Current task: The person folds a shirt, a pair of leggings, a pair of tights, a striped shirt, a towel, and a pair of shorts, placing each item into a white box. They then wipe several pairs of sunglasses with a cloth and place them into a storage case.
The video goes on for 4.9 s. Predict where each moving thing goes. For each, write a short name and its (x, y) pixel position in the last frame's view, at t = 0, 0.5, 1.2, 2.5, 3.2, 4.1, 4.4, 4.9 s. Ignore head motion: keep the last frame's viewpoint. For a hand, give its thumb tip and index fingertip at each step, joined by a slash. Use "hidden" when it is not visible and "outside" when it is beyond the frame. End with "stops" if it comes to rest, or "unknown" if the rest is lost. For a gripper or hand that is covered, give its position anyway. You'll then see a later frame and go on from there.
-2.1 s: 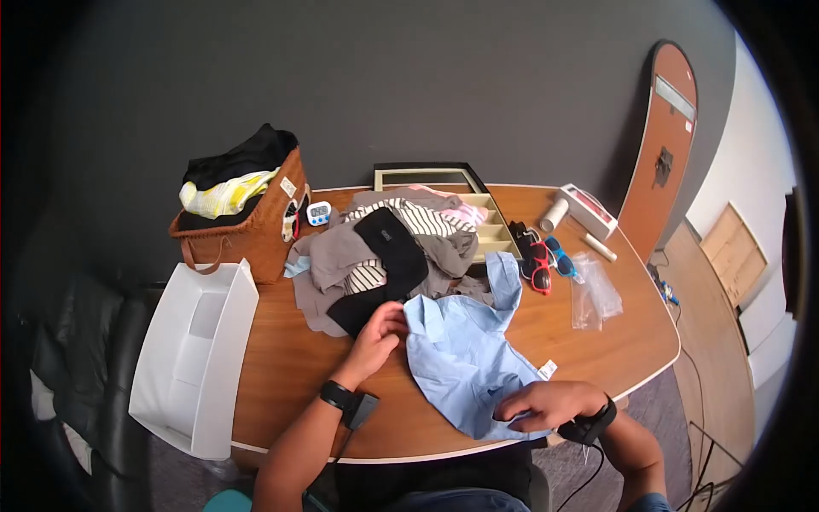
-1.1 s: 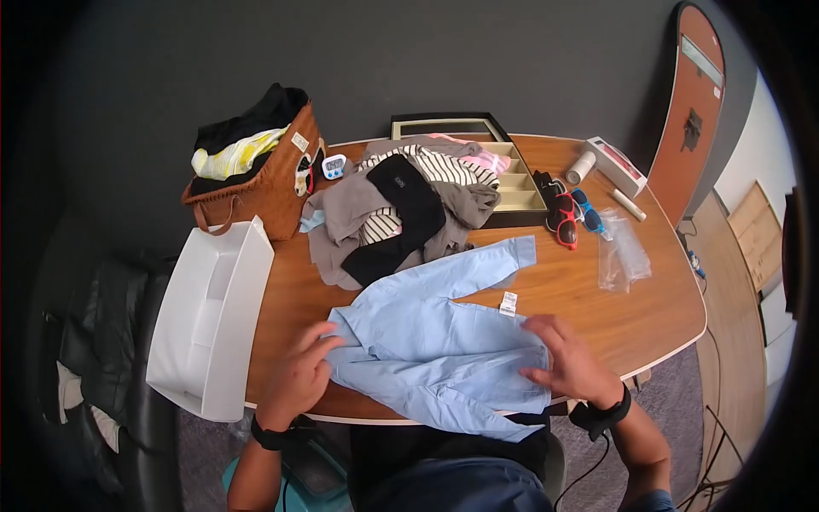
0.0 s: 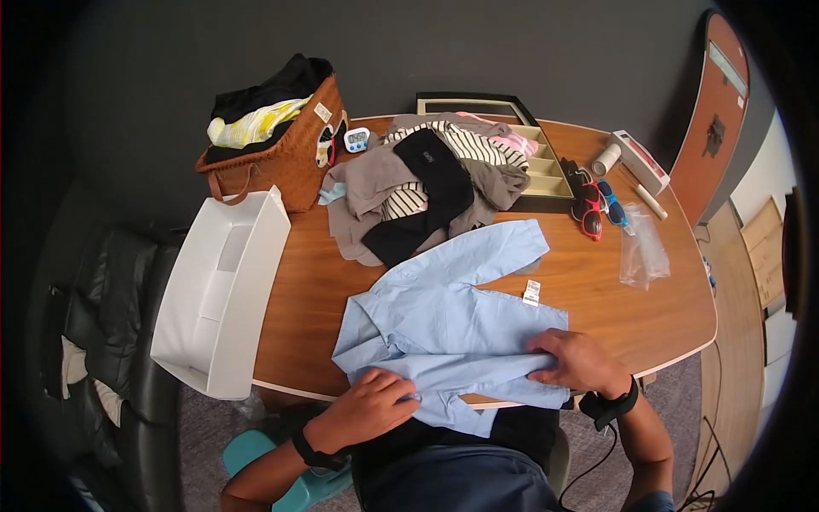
light blue shirt: (448, 335) (467, 334) (458, 325) (465, 333) (464, 334) (453, 339) (450, 342) (412, 336)
left hand: (404, 411)/(411, 402) (442, 282)/(437, 261) (399, 327)/(391, 285) (393, 308)/(388, 288) (385, 308)/(384, 290) (371, 318)/(365, 308) (360, 324)/(360, 302) (338, 306)/(336, 296)
right hand: (539, 368)/(537, 349) (541, 357)/(542, 327) (473, 392)/(459, 356) (514, 226)/(522, 232) (539, 222)/(542, 227) (558, 281)/(556, 267) (553, 353)/(535, 344) (441, 349)/(423, 324)

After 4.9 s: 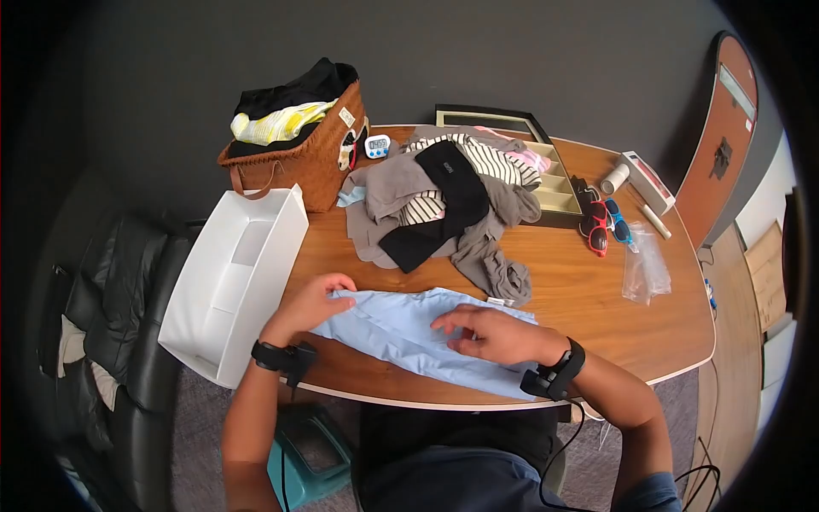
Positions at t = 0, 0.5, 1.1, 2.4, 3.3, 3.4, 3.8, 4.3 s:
light blue shirt: (425, 335) (432, 321) (506, 357) (369, 291) (259, 247) (259, 247) (253, 251) (253, 251)
left hand: (354, 304)/(353, 294) (370, 275)/(370, 262) (507, 344)/(502, 323) (343, 285)/(341, 264) (256, 259)/(246, 243) (248, 246)/(238, 234) (400, 226)/(399, 211) (436, 238)/(437, 234)
right hand: (452, 349)/(437, 325) (440, 380)/(425, 361) (544, 325)/(529, 332) (437, 301)/(442, 265) (432, 328)/(426, 321) (432, 324)/(425, 321) (436, 328)/(424, 330) (473, 287)/(474, 264)

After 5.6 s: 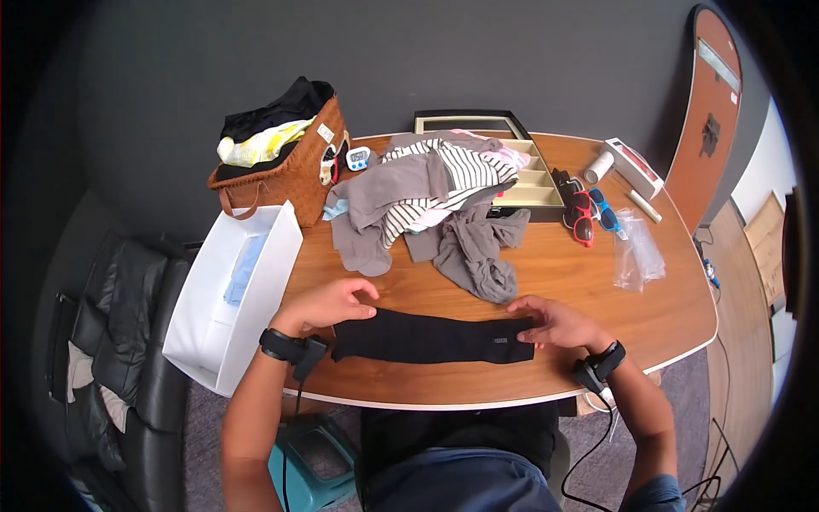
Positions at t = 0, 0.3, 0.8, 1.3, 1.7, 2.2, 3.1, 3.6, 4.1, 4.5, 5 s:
black leggings: (433, 339) (481, 340) (479, 336) (477, 352) (422, 290) (224, 260) (227, 256) (240, 256) (241, 256) (243, 257) (251, 248)
left hand: (373, 317)/(374, 306) (477, 306)/(483, 307) (442, 335)/(428, 312) (458, 338)/(465, 316) (413, 319)/(413, 271) (218, 254)/(226, 253) (245, 280)/(238, 267) (235, 284)/(234, 270) (238, 277)/(239, 274) (232, 245)/(235, 236) (243, 231)/(244, 234)
right hand: (520, 338)/(511, 317) (520, 331)/(513, 336) (514, 340)/(513, 318) (494, 363)/(485, 312) (433, 271)/(428, 257) (427, 320)/(426, 321) (428, 320)/(427, 322) (430, 323)/(427, 323) stops

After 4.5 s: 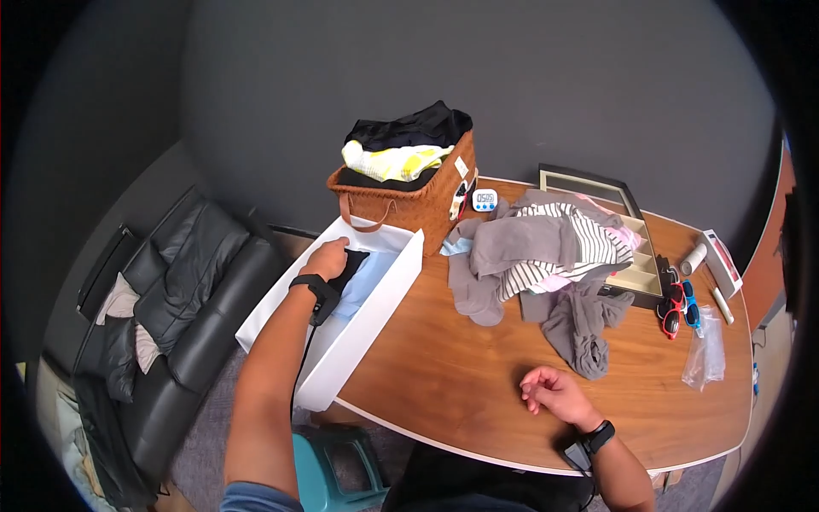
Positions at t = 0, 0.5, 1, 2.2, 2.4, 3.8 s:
gray tights: (580, 330) (580, 330) (580, 330) (559, 383) (581, 361) (588, 394)
left hand: (342, 253)/(346, 244) (355, 241)/(354, 244) (359, 265)/(357, 264) (495, 360)/(501, 345) (464, 319)/(463, 305) (429, 352)/(429, 340)
right hand: (527, 389)/(524, 388) (526, 389)/(523, 389) (565, 359)/(570, 342) (617, 403)/(615, 374) (667, 387)/(670, 359) (690, 406)/(692, 398)

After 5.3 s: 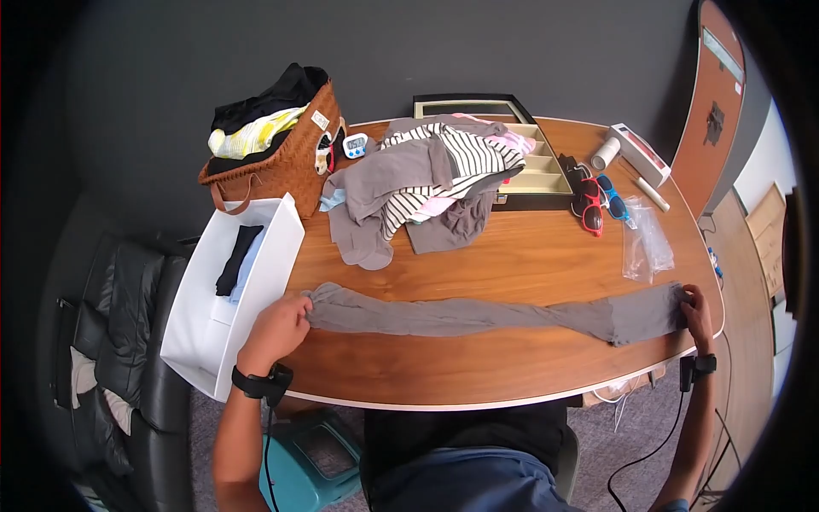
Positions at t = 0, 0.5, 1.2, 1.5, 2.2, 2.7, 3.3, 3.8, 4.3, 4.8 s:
gray tights: (499, 315) (524, 291) (540, 280) (539, 283) (529, 292) (526, 294) (530, 294) (542, 290) (519, 299) (503, 306)
clear plastic bags: (646, 242) (646, 242) (646, 242) (646, 242) (645, 237) (644, 224) (645, 214) stops
left hand: (302, 328)/(306, 313) (308, 285)/(307, 274) (302, 300)/(296, 292) (296, 301)/(291, 300) (312, 318)/(306, 312) (313, 319)/(306, 314) (302, 325)/(305, 313) (317, 312)/(314, 305) (291, 302)/(289, 299) (316, 285)/(323, 278)
right hand: (684, 307)/(683, 289) (667, 282)/(668, 264) (669, 291)/(670, 285) (678, 287)/(679, 281) (649, 267)/(656, 252) (650, 254)/(651, 237) (665, 273)/(663, 262) (675, 289)/(675, 281) (699, 283)/(699, 277) (683, 301)/(684, 296)

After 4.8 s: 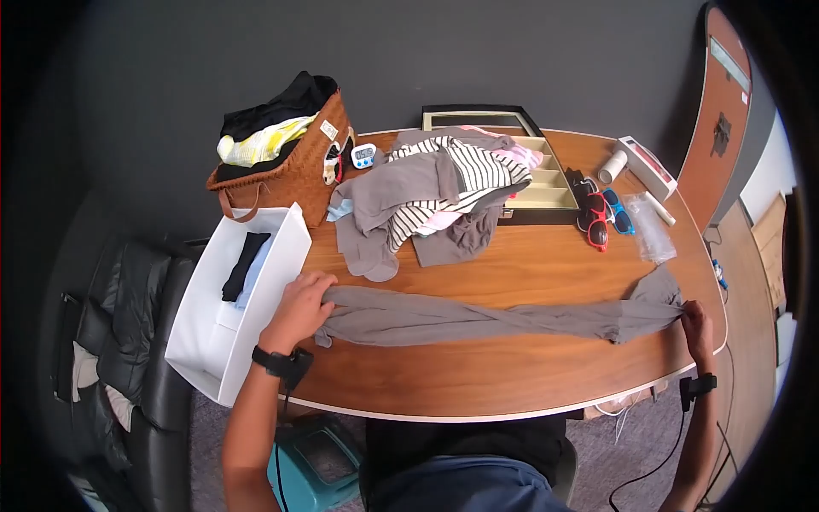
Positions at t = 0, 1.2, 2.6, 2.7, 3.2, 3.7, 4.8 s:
gray tights: (505, 321) (532, 333) (532, 322) (532, 323) (574, 316) (563, 306) (493, 313)
left hand: (322, 296)/(329, 289) (312, 296)/(306, 293) (442, 346)/(434, 333) (472, 345)/(466, 333) (552, 308)/(556, 297) (530, 310)/(534, 286) (302, 310)/(309, 287)
right hand: (686, 317)/(686, 312) (660, 307)/(659, 298) (633, 327)/(637, 307) (632, 331)/(635, 315) (648, 366)/(645, 355) (652, 307)/(654, 285) (687, 331)/(684, 307)

